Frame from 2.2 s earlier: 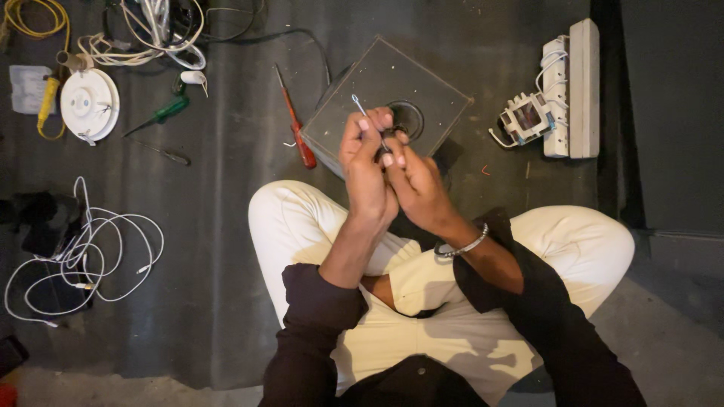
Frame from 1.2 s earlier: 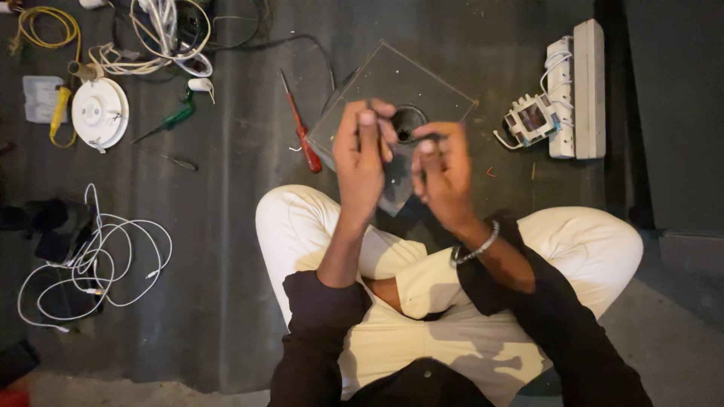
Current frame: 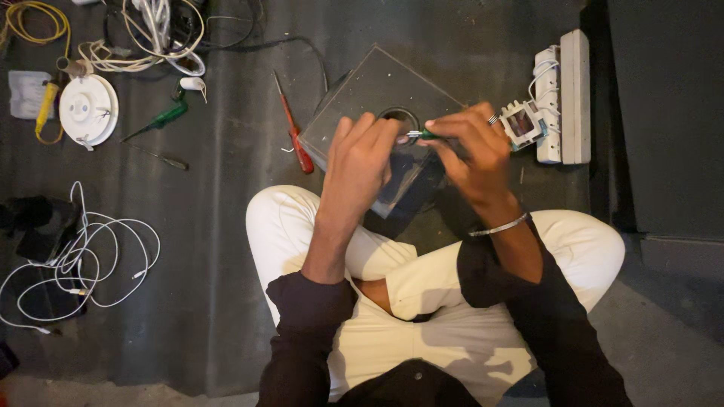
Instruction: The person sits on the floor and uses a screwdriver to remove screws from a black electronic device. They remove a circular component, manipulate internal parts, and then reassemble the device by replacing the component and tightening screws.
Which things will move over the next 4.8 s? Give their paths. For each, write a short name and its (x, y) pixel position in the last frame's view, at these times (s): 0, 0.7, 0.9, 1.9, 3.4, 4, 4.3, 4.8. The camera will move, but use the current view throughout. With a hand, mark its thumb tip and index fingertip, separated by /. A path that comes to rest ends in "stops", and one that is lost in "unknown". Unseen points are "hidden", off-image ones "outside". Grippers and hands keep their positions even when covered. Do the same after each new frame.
green-handled flat screwdriver: (416, 135) (416, 141) (419, 137) (467, 142) (444, 157) (445, 155) (447, 154) (441, 150)
left hand: (389, 151)/(397, 132) (395, 150)/(400, 141) (405, 145)/(409, 133) (408, 150)/(396, 137) stops
right hand: (423, 140)/(434, 127) (416, 149)/(425, 133) (418, 148)/(427, 130) (470, 154)/(466, 132) (446, 165)/(442, 151) (444, 163)/(441, 150) (447, 162)/(449, 154) (449, 159)/(453, 150)

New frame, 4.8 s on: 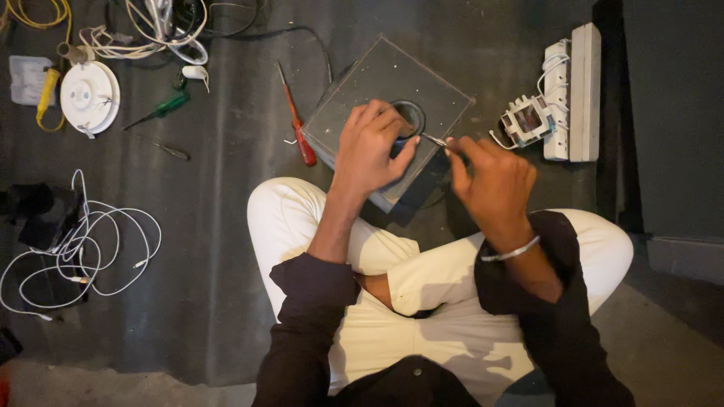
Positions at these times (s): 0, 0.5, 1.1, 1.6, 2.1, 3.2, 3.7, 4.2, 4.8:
green-handled flat screwdriver: (446, 146) (443, 139) (445, 145) (457, 128) (422, 118) (466, 94) (477, 82) (492, 98) (473, 103)
black flared plastic port tube: (406, 119) (406, 119) (403, 118) (404, 119) (404, 123) (430, 107) (433, 90) (451, 89) (431, 105)
left hand: (414, 142)/(405, 131) (416, 143)/(407, 133) (415, 138)/(409, 131) (403, 115)/(391, 105) (372, 101)/(372, 89) (430, 145)/(403, 87) (408, 127)/(372, 73) (399, 122)/(389, 85) (401, 124)/(403, 90)
right hand: (453, 155)/(457, 147) (445, 153)/(449, 138) (442, 147)/(444, 134) (447, 129)/(454, 114) (393, 155)/(421, 90) (484, 87)/(456, 95) (485, 88)/(471, 101) (433, 124)/(475, 57) (419, 142)/(455, 72)

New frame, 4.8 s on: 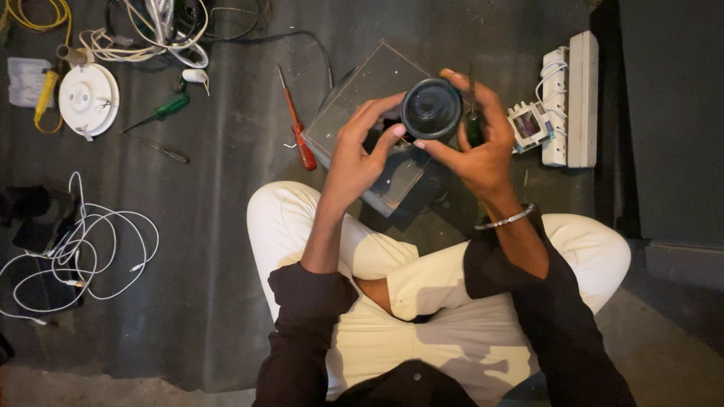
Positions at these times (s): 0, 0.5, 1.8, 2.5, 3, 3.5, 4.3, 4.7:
black flared plastic port tube: (432, 110) (466, 87) (468, 82) (465, 84) (462, 85) stops
left hand: (402, 129)/(404, 95) (357, 104)/(354, 71) (394, 135)/(398, 127) (403, 134)/(395, 130) (393, 136)/(402, 128) (391, 104)/(399, 125) (413, 130)/(407, 132) (413, 135)/(401, 118)
right hand: (419, 146)/(456, 78) (460, 95)/(468, 84) (462, 106)/(478, 95) (459, 102)/(477, 92) (459, 104)/(476, 94) (457, 106)/(474, 94) stops

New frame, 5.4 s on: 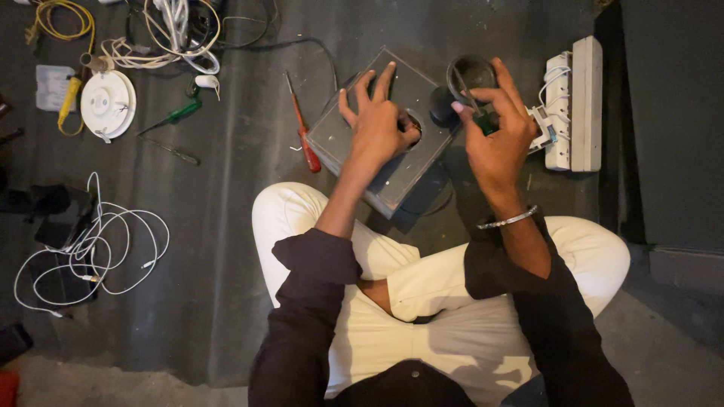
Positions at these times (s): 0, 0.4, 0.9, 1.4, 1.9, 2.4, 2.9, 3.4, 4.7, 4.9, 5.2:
green-handled flat screwdriver: (475, 106) (476, 106) (478, 106) (482, 104) (431, 133) (444, 128) (455, 109) (409, 149) (420, 152) (437, 141) (453, 137)
black flared plastic port tube: (462, 90) (461, 90) (459, 94) (445, 103) (415, 113) (412, 114) (407, 111) (343, 81) (345, 79) (347, 79) (350, 86)
left hand: (412, 138)/(408, 131) (413, 132)/(406, 130) (409, 105)/(409, 127) (374, 111)/(384, 91) (361, 104)/(369, 93) (373, 114)/(380, 101) (408, 128)/(392, 89) (350, 97)/(337, 81) (353, 97)/(337, 82) (352, 100)/(339, 85) (360, 106)/(333, 88)
right hand: (458, 108)/(474, 94) (457, 107)/(474, 93) (459, 108)/(471, 96) (460, 107)/(469, 92) (416, 143)/(424, 123) (423, 136)/(428, 120) (445, 116)/(444, 106) (410, 157)/(400, 142) (420, 158)/(413, 146) (437, 145)/(429, 132) (454, 144)/(449, 130)

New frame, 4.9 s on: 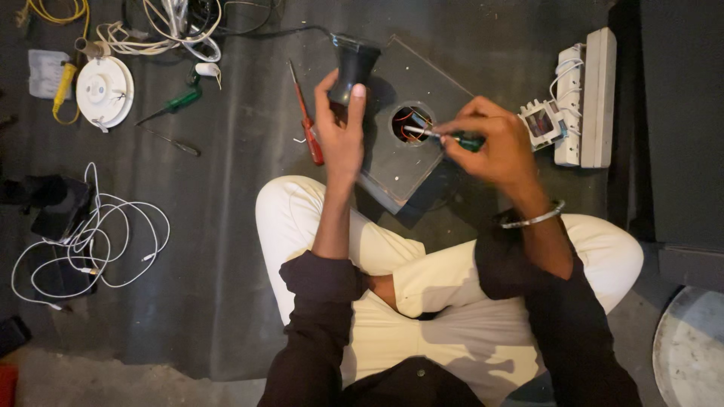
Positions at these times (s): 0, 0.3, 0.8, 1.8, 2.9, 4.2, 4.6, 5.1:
green-handled flat screwdriver: (446, 137) (462, 132) (468, 117) (468, 101) (461, 105) (460, 108) (455, 106) (436, 89)
black flared plastic port tube: (353, 70) (355, 77) (365, 92) (401, 114) (412, 121) stops
left hand: (358, 92)/(344, 76) (366, 98)/(338, 79) (379, 103)/(331, 67) (413, 140)/(412, 73) (433, 141)/(400, 75) (423, 146)/(410, 94) (425, 145)/(403, 96) (429, 149)/(403, 104)
right hand: (445, 140)/(438, 126) (463, 139)/(458, 124) (462, 120)/(460, 107) (459, 109)/(460, 96) (456, 109)/(451, 93) (464, 104)/(468, 97) (456, 101)/(459, 94) (437, 84)/(439, 76)

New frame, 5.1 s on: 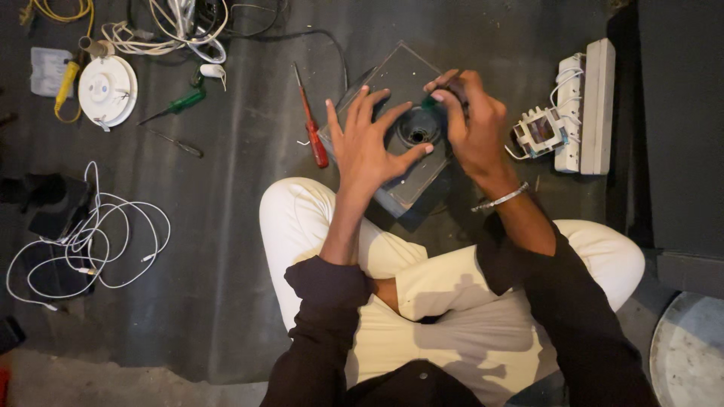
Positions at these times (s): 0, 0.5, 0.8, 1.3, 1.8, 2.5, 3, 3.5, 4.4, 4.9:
green-handled flat screwdriver: (441, 92) (461, 90) (461, 102) (468, 104) (433, 126) (445, 129) (454, 126) (462, 115) (451, 103) (447, 101)
right hand: (442, 87)/(444, 79) (466, 86)/(468, 78) (462, 100)/(465, 94) (478, 98)/(481, 93) (438, 123)/(441, 117) (455, 124)/(456, 117) (463, 122)/(469, 117) (464, 113)/(472, 96) (446, 108)/(456, 92) (443, 104)/(450, 83)

